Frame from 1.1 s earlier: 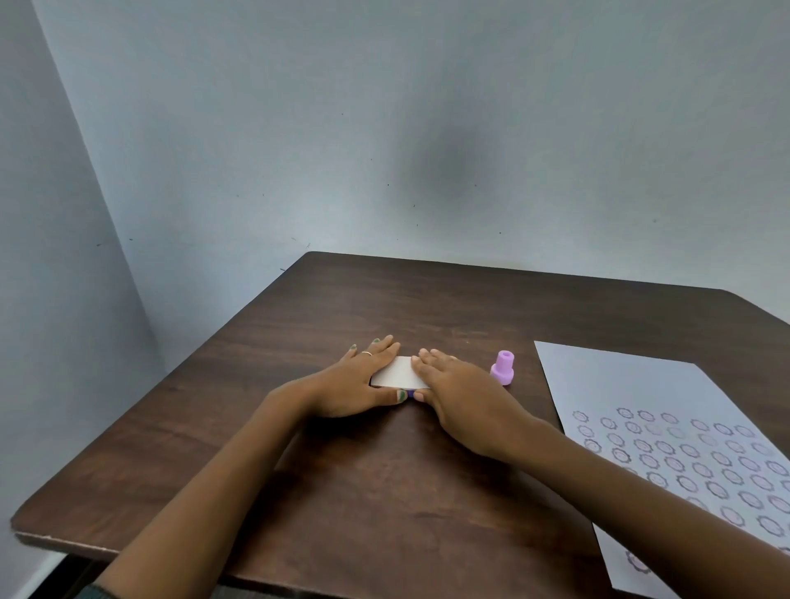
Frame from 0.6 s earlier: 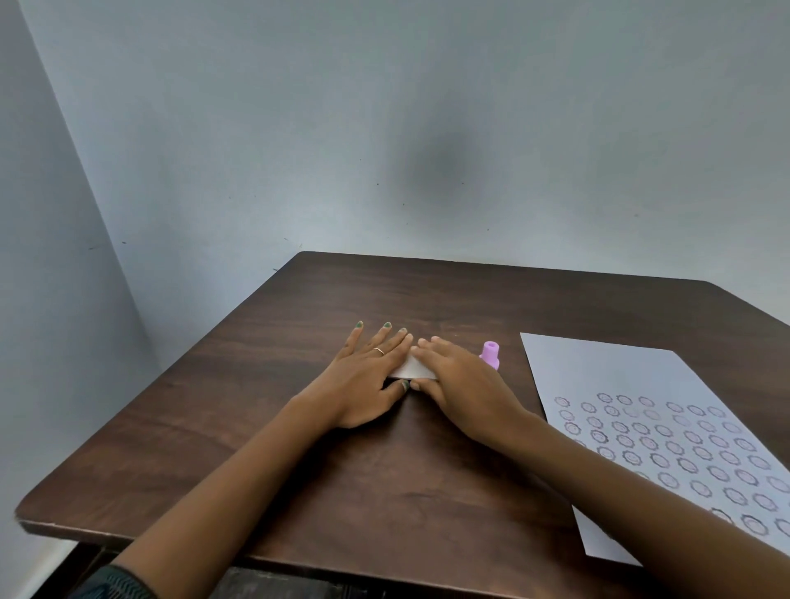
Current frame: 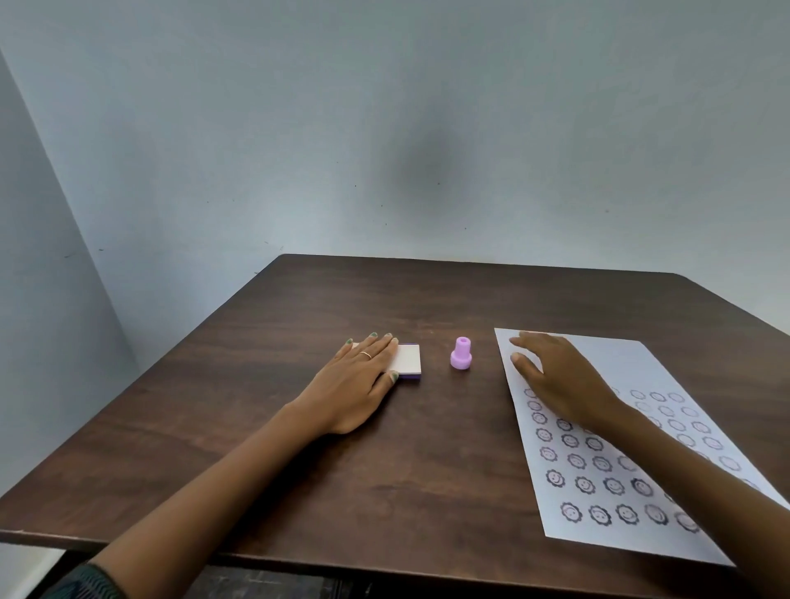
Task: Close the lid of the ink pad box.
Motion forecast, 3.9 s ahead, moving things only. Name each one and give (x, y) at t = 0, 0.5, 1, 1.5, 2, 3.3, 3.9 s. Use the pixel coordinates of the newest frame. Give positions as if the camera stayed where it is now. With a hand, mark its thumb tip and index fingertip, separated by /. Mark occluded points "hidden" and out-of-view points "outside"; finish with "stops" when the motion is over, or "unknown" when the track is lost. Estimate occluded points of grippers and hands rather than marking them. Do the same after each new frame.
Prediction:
white and purple ink pad box: (390, 361) (393, 357) (393, 357) (405, 356) stops
white paper sheet with stamp marks: (617, 414) (598, 411) (585, 409) stops
left hand: (395, 368)/(398, 332) (406, 375)/(401, 330) (407, 375)/(401, 329) (421, 375)/(413, 329) (422, 374)/(416, 325) (424, 376)/(426, 331) (424, 381)/(422, 341)
right hand: (512, 354)/(512, 336) (501, 361)/(502, 340) (485, 361)/(488, 337) (448, 350)/(448, 331) (453, 330)/(462, 302) (500, 363)/(503, 336) (508, 359)/(505, 337)

